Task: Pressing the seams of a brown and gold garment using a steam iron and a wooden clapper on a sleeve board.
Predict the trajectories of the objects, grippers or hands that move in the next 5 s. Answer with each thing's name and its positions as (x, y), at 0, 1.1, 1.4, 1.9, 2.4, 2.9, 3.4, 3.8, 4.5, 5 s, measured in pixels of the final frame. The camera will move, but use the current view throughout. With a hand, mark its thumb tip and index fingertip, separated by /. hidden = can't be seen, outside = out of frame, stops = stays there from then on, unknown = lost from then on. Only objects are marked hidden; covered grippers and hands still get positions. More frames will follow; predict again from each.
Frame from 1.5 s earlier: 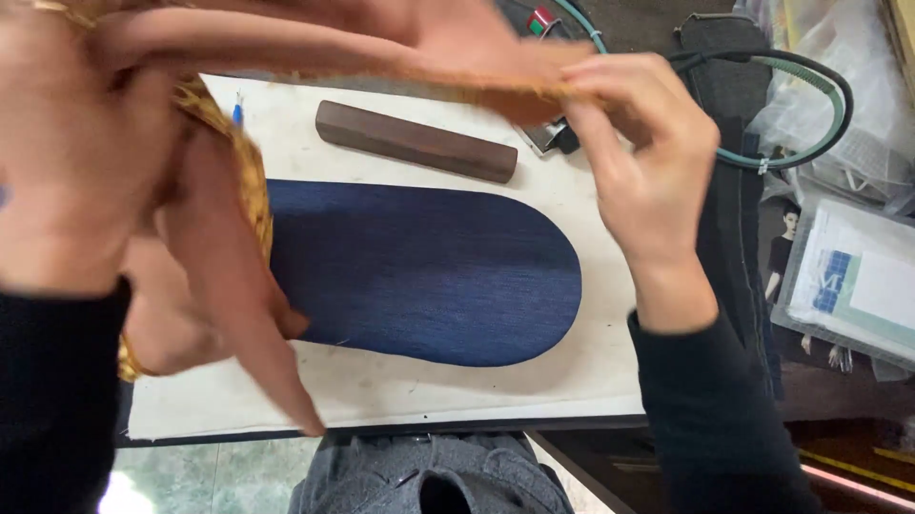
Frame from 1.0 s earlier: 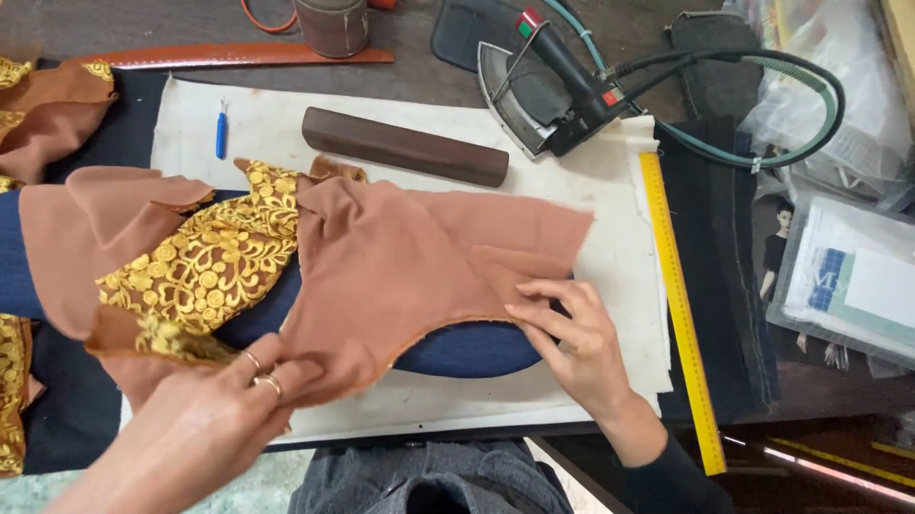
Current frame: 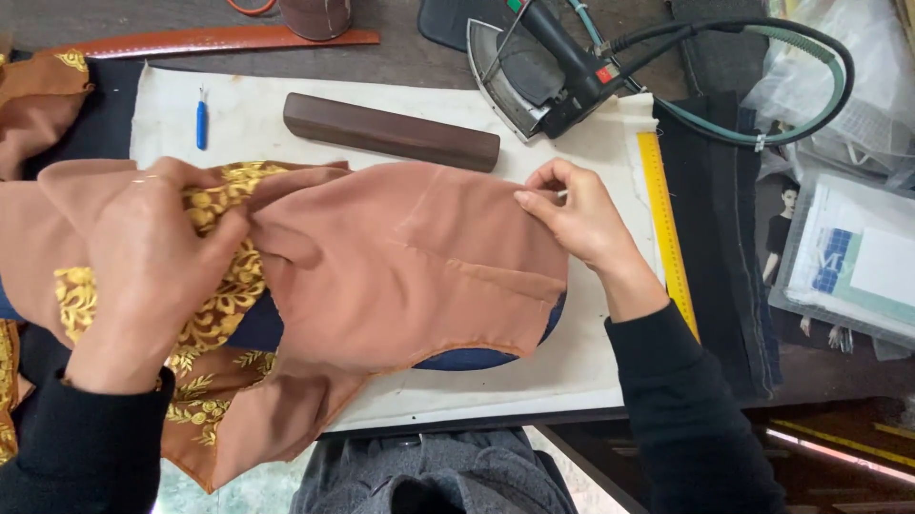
brown bodice piece with gold embroidery: (315, 278) outside outside outside (179, 271) (202, 267) (217, 276) (196, 262) (209, 255) (216, 246)
blue padded sleeve board: (260, 321) (260, 321) (213, 266) (267, 289) (478, 274) (483, 255) stops
left hand: (234, 211)/(208, 188) outside outside outside (270, 215)/(254, 187) (318, 290)/(342, 275) (376, 296)/(383, 287) (362, 310)/(382, 299) (365, 235)/(372, 213) (366, 238)/(372, 220)
right hand: (518, 192)/(524, 192) (112, 166)/(129, 163) (111, 165)/(178, 194) (219, 208)/(279, 238) (466, 188)/(474, 217) (407, 181)/(424, 182) (449, 187)/(458, 181) (390, 236)/(394, 200) (427, 232)/(413, 232) (425, 234)/(411, 233)

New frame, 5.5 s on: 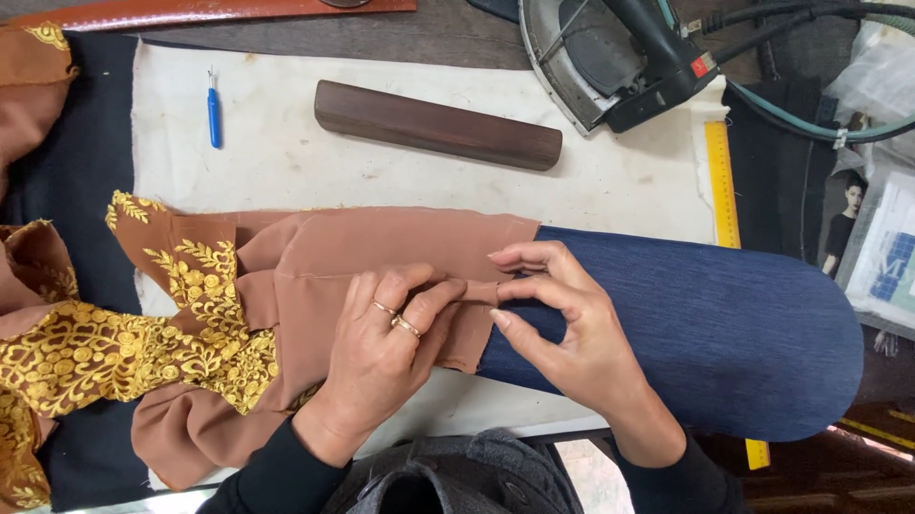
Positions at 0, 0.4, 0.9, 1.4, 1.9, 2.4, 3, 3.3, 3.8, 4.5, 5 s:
brown bodice piece with gold embroidery: (279, 317) (282, 317) (279, 321) (278, 320) (273, 325) (257, 316) (259, 316) (259, 317) (266, 329) (268, 335) (256, 349)
steam iron with black handle: (610, 57) (610, 57) (610, 57) (610, 57) (610, 57) (610, 57) (610, 57) (610, 57) (610, 57) (612, 57) (648, 50)
left hand: (448, 299)/(459, 281) (463, 313)/(469, 285) (457, 319)/(461, 284) (464, 326)/(472, 287) (459, 333)/(464, 299) (364, 325)/(401, 287) (367, 326)/(397, 287) (378, 324)/(413, 284) (420, 362)/(429, 295) (441, 382)/(468, 310) (447, 371)/(464, 301)
right hand: (497, 310)/(492, 302) (492, 312)/(491, 317) (500, 296)/(501, 312) (498, 299)/(505, 315) (488, 338)/(469, 314) (490, 325)/(475, 308) (496, 327)/(474, 311) (497, 329)/(472, 314) (502, 333)/(469, 319) (636, 24)/(655, 17) outside/(657, 0)

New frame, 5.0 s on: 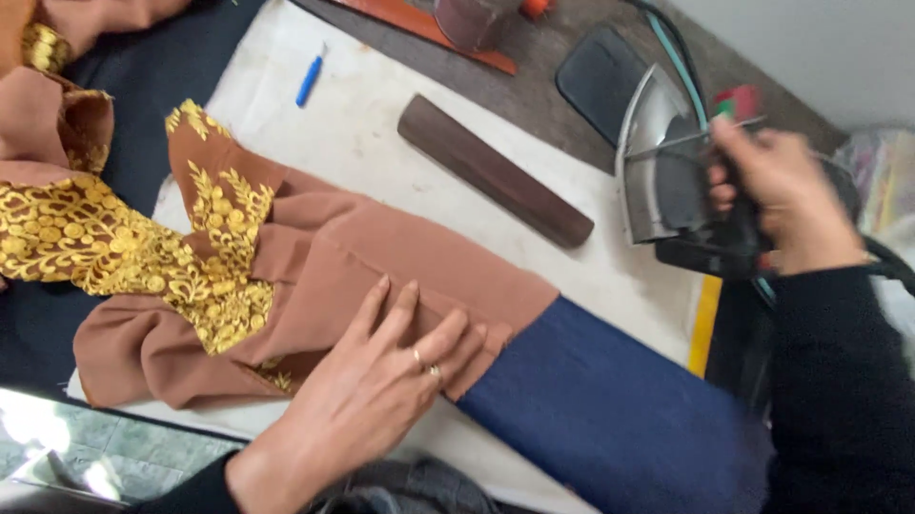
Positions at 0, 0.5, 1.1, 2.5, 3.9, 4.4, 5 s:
brown bodice piece with gold embroidery: (279, 286) (283, 280) (284, 278) (268, 271) (251, 265) (238, 257) (285, 270)
steam iron with black handle: (693, 186) (656, 384) (591, 403) (544, 363) (445, 300) (528, 345) (399, 295)
left hand: (438, 380)/(483, 323) (440, 371)/(480, 322) (386, 350)/(438, 302) (364, 320)/(407, 268) (351, 249)/(353, 255) (320, 233)/(330, 224) (340, 274)/(360, 252)
right hand: (712, 121)/(719, 151) (735, 372)/(729, 378) (623, 438)/(634, 392) (584, 400)/(614, 364) (466, 303)/(519, 281) (564, 345)/(590, 338) (406, 281)/(478, 263)

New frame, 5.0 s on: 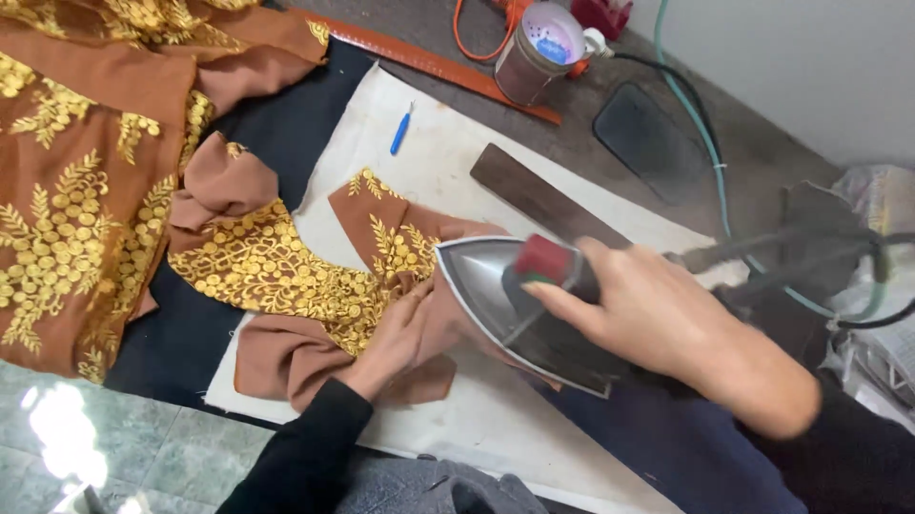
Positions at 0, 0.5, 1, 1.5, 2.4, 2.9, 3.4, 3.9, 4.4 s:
brown bodice piece with gold embroidery: (372, 293) (381, 316) stops
steam iron with black handle: (536, 303) (460, 264) (520, 311) (633, 368) (712, 237) (684, 212) stops
dark wooden clapper: (550, 204) (550, 204) (551, 208) (529, 150) (541, 304) (545, 291) (518, 215) (471, 197) (264, 122)
left hand: (428, 295)/(438, 276) (249, 86)/(270, 64) (516, 212)/(547, 179) (495, 182)/(512, 139) (501, 317)/(563, 288) (515, 330)/(544, 274) (502, 282)/(520, 193) (495, 254)/(492, 178) (298, 135)/(274, 77)
right hand: (531, 293)/(577, 279) (396, 234)/(461, 220) (493, 310)/(550, 292) (654, 377)/(700, 358) (710, 186)/(727, 225) (715, 189)/(724, 186) (767, 334)/(742, 339) (706, 337)/(687, 343) (629, 316)/(619, 295)

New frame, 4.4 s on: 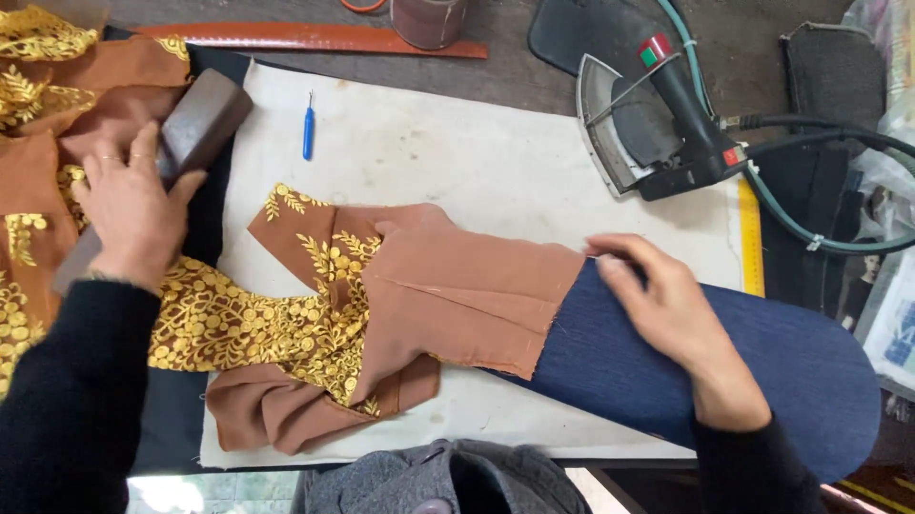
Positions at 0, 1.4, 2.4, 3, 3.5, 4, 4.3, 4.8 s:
brown bodice piece with gold embroidery: (365, 307) (322, 302) (292, 299) (301, 287) (315, 283) (223, 283) (142, 302) (68, 254)
dark wooden clapper: (154, 178) (36, 209) stops
left hand: (207, 173)/(153, 121) (417, 292)/(432, 245) (268, 223)/(331, 222) (260, 215)/(309, 239) (300, 217)/(330, 230) (31, 264)/(57, 216) outside unknown
right hand: (604, 269)/(589, 246) (460, 205)/(452, 214) (275, 139)/(263, 137) (298, 150)/(294, 149) (312, 143)/(308, 142) (300, 95)/(282, 85) (272, 236)/(243, 195) (301, 151)/(224, 146)

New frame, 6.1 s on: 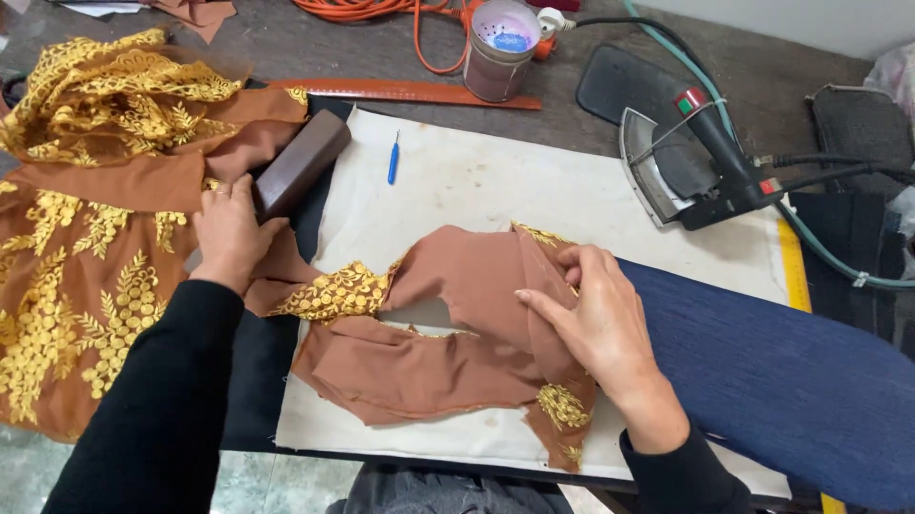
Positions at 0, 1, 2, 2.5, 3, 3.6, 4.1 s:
brown bodice piece with gold embroidery: (457, 321) (507, 303) (527, 310) (492, 273) (499, 329) (489, 289) (500, 287)
dark wooden clapper: (279, 183) (290, 159) stops
left hand: (286, 226)/(252, 180) (413, 250)/(412, 269) (468, 238)/(487, 228) (475, 304)/(480, 289) (497, 247)/(467, 268) (494, 232)/(477, 239) (497, 229)/(483, 214)
right hand: (524, 296)/(562, 265) (711, 396)/(726, 404) (638, 255)/(629, 259) (627, 264)/(616, 264) (634, 308)/(639, 322) (736, 153)/(759, 137) (702, 128)/(707, 125)

